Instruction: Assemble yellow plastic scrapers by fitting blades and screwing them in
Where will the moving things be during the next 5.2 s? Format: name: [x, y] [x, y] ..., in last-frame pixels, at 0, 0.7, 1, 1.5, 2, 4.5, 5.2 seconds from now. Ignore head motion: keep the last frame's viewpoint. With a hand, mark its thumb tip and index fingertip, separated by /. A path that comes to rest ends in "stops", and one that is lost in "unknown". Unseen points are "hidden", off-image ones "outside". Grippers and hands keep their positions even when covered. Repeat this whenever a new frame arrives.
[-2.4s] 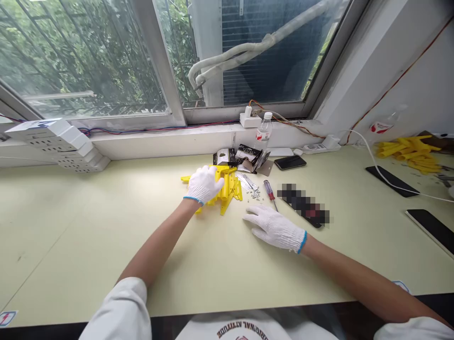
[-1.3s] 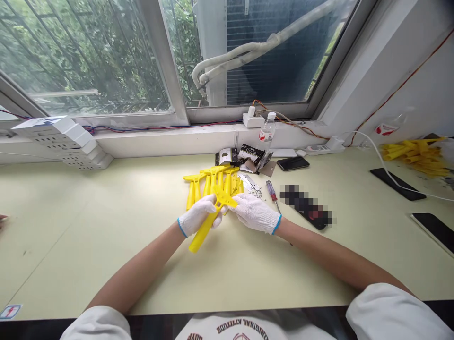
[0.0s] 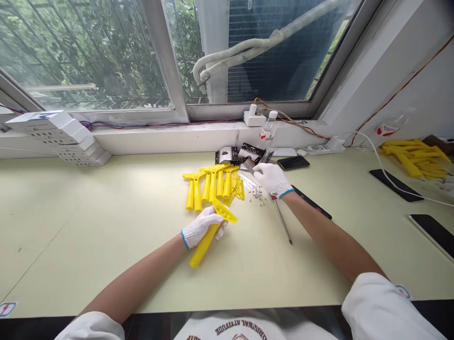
yellow plastic scraper handle: [209, 234] [217, 244] [217, 243] [217, 243] [213, 235] [201, 233] [204, 232]
metal scraper blade: hidden [236, 217] [236, 217] hidden hidden [244, 231] [249, 223]
left hand: [226, 218]/[226, 216] [238, 229]/[241, 225] [237, 229]/[241, 226] [237, 229]/[242, 227] [229, 217]/[230, 217] [236, 230]/[233, 234] [224, 219]/[212, 224]

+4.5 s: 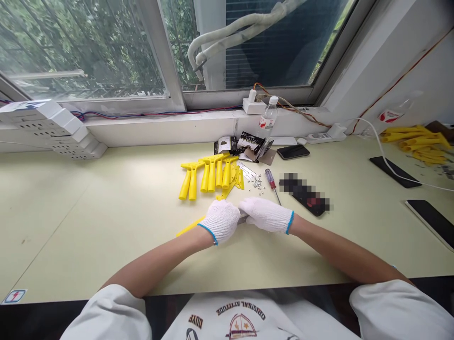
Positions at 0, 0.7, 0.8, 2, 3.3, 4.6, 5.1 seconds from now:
yellow plastic scraper handle: [201, 222] [203, 221] [203, 222] [219, 232] [220, 235] [235, 229] [245, 231]
metal scraper blade: [243, 219] [247, 212] [255, 205] [242, 213] [240, 211] [234, 198] [236, 201]
left hand: [234, 219]/[232, 222] [222, 208]/[211, 213] [220, 208]/[202, 214] [244, 223]/[245, 223] [242, 209]/[246, 217] [226, 194]/[225, 200] [227, 201]/[225, 206]
right hand: [249, 217]/[243, 216] [257, 207]/[255, 209] [256, 205]/[255, 205] [241, 206]/[234, 202] [238, 206]/[233, 207] [245, 203]/[251, 207] [248, 202]/[252, 207]

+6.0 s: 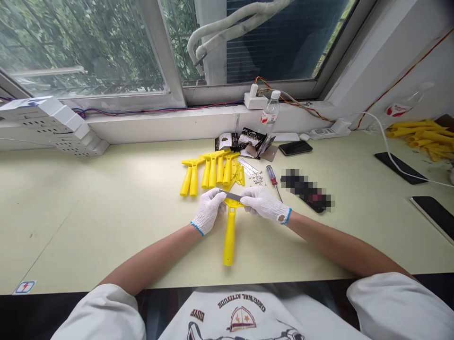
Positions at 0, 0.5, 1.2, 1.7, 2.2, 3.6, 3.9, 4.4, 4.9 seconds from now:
yellow plastic scraper handle: [231, 230] [224, 230] [224, 228] [225, 228] [235, 227] [245, 227] [248, 229] [249, 228] [249, 226]
yellow plastic clamp plate: [241, 176] [241, 176] [240, 174] [248, 175] [243, 184] [234, 200] stops
right hand: [243, 203]/[245, 207] [242, 186]/[246, 192] [236, 173]/[241, 169] [250, 175]/[242, 165] [245, 184]/[251, 180] [245, 194]/[244, 195] stops

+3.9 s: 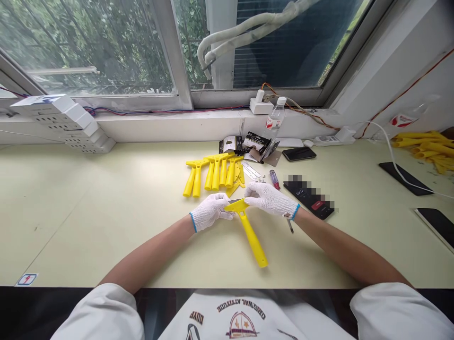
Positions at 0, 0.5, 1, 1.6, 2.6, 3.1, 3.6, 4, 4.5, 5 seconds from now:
metal scraper blade: [235, 200] [236, 199] [236, 198] [237, 195] [238, 194] stops
left hand: [234, 201]/[228, 204] [232, 204]/[228, 202] [232, 200]/[229, 201] [235, 199]/[230, 201] [233, 198]/[234, 197] [233, 198]/[234, 197] [229, 195]/[231, 196] [231, 197]/[233, 196] [231, 196]/[230, 198] [232, 198]/[229, 200]

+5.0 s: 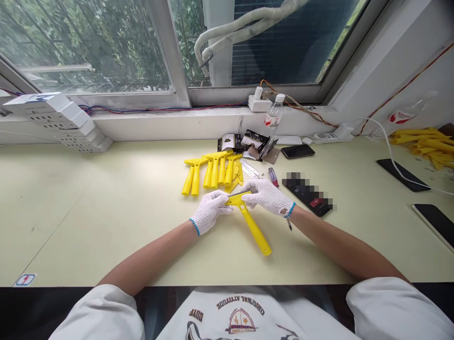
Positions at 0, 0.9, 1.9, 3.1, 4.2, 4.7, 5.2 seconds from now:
yellow plastic scraper handle: [252, 224] [233, 221] [235, 193] [232, 208] [225, 211] stops
metal scraper blade: [239, 193] [236, 188] hidden [252, 207] [244, 184] stops
yellow plastic clamp plate: [238, 199] [236, 194] [242, 188] [246, 205] [242, 192] stops
left hand: [231, 196]/[228, 199] [231, 193]/[228, 181] [246, 197]/[239, 204] [246, 212]/[243, 214] [243, 191]/[243, 204] [242, 191]/[241, 206] [243, 191]/[239, 208]
right hand: [245, 199]/[240, 195] [240, 199]/[239, 198] [243, 200]/[242, 198] [252, 198]/[249, 199] [253, 199]/[264, 205] [253, 199]/[261, 206] [253, 199]/[253, 207]

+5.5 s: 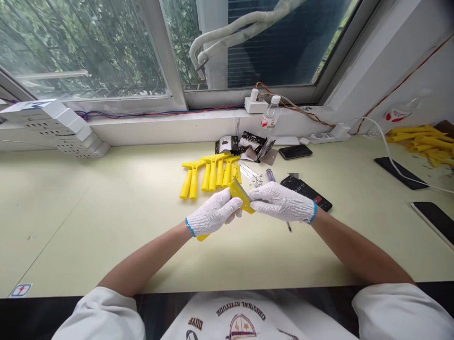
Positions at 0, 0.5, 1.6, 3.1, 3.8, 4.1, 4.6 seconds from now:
yellow plastic scraper handle: [223, 212] [227, 215] [228, 219] [229, 221] [226, 223] [224, 223] [226, 220]
metal scraper blade: [243, 190] [250, 201] [252, 209] [253, 213] [249, 201] stops
yellow plastic clamp plate: [241, 196] [247, 206] [247, 210] [247, 214] [247, 208] stops
left hand: [243, 200]/[239, 213] [244, 209]/[241, 218] [246, 212]/[238, 221] [245, 215]/[239, 226] [246, 212]/[247, 223] [243, 212]/[247, 223] [242, 209]/[242, 223]
right hand: [253, 204]/[250, 211] [249, 203]/[253, 208] [248, 205]/[257, 213] [249, 210]/[251, 218] [247, 206]/[253, 211] [244, 208]/[246, 212] [243, 209]/[244, 209]

